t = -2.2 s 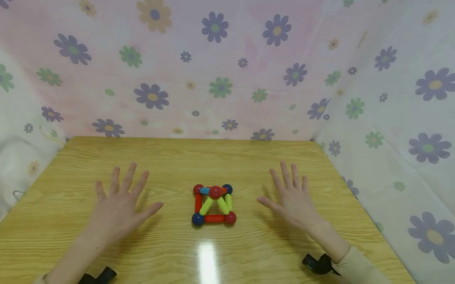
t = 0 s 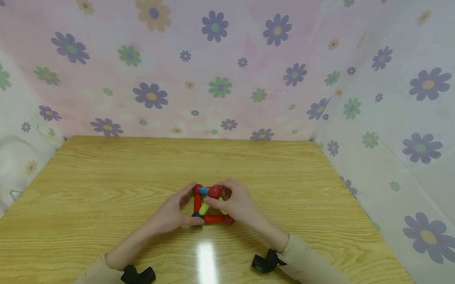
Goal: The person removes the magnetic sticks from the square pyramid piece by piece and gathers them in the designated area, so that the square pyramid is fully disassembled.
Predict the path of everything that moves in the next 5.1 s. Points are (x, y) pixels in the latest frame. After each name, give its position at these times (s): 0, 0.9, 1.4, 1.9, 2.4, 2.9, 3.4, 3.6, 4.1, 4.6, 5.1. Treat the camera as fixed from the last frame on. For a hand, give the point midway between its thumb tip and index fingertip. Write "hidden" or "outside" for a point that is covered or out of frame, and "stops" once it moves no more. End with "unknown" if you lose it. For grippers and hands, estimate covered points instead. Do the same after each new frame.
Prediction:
red magnetic ball: (215, 192) (216, 192) (219, 190) (230, 191) (241, 192) (244, 190) (246, 191) (246, 191) (247, 189) (248, 181) (242, 171)
yellow-green magnetic stick: (223, 207) (223, 207) (225, 207) (228, 207) (233, 206) (235, 204) stops
right hand: (212, 197) (212, 197) (215, 194) (227, 196) (238, 197) (244, 193) (245, 194) (245, 194) (247, 192) (247, 183) (242, 172)

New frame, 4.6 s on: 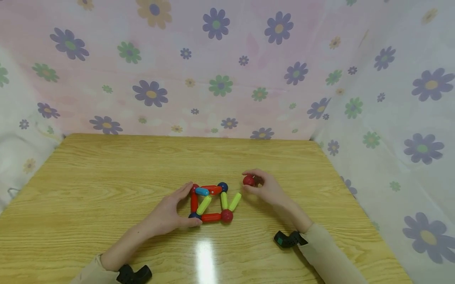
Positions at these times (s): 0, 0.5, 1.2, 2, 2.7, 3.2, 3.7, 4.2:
red magnetic ball: (248, 181) (243, 170) (238, 158) (234, 150) (234, 150) (232, 149) stops
right hand: (247, 182) (242, 171) (239, 158) (236, 150) stops

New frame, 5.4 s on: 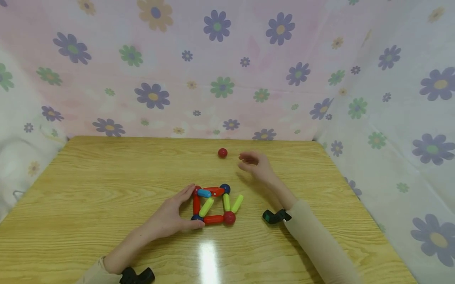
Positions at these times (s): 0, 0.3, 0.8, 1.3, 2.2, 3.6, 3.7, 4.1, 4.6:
yellow-green magnetic stick: (237, 204) (237, 204) (237, 204) (238, 204) (241, 206) (242, 209) (243, 209) (244, 208) (246, 201)
right hand: (244, 160) (241, 175) (241, 193) (236, 207) (239, 213) (240, 215) (240, 215) (240, 215) (243, 207)

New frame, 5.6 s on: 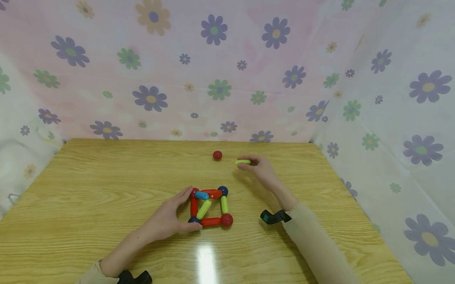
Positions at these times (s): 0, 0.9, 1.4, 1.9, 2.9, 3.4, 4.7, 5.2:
right hand: (242, 162) (246, 155) (244, 158) (244, 159) (244, 159) (248, 153) (228, 180) (224, 189)

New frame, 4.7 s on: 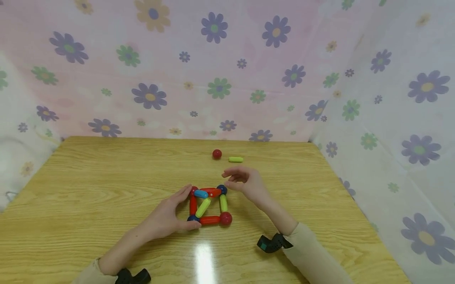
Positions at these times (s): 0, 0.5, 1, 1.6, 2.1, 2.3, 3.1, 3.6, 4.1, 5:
red magnetic stick: (215, 192) (215, 192) (214, 193) (215, 193) (215, 193) (216, 193) (226, 187) (235, 186) stops
right hand: (227, 179) (223, 187) (221, 191) (219, 193) (220, 193) (220, 193) (224, 190) (231, 189) stops

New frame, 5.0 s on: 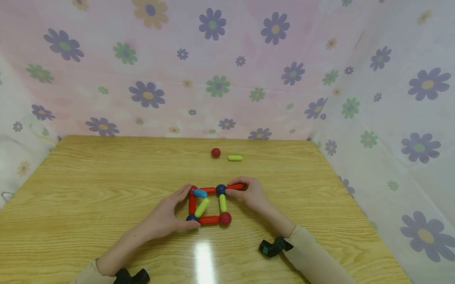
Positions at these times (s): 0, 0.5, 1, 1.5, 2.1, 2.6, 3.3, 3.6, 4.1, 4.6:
red magnetic stick: (235, 187) (242, 170) (241, 150) (241, 155) (238, 162) stops
right hand: (230, 189) (237, 171) (239, 148) (242, 153) (243, 160) stops

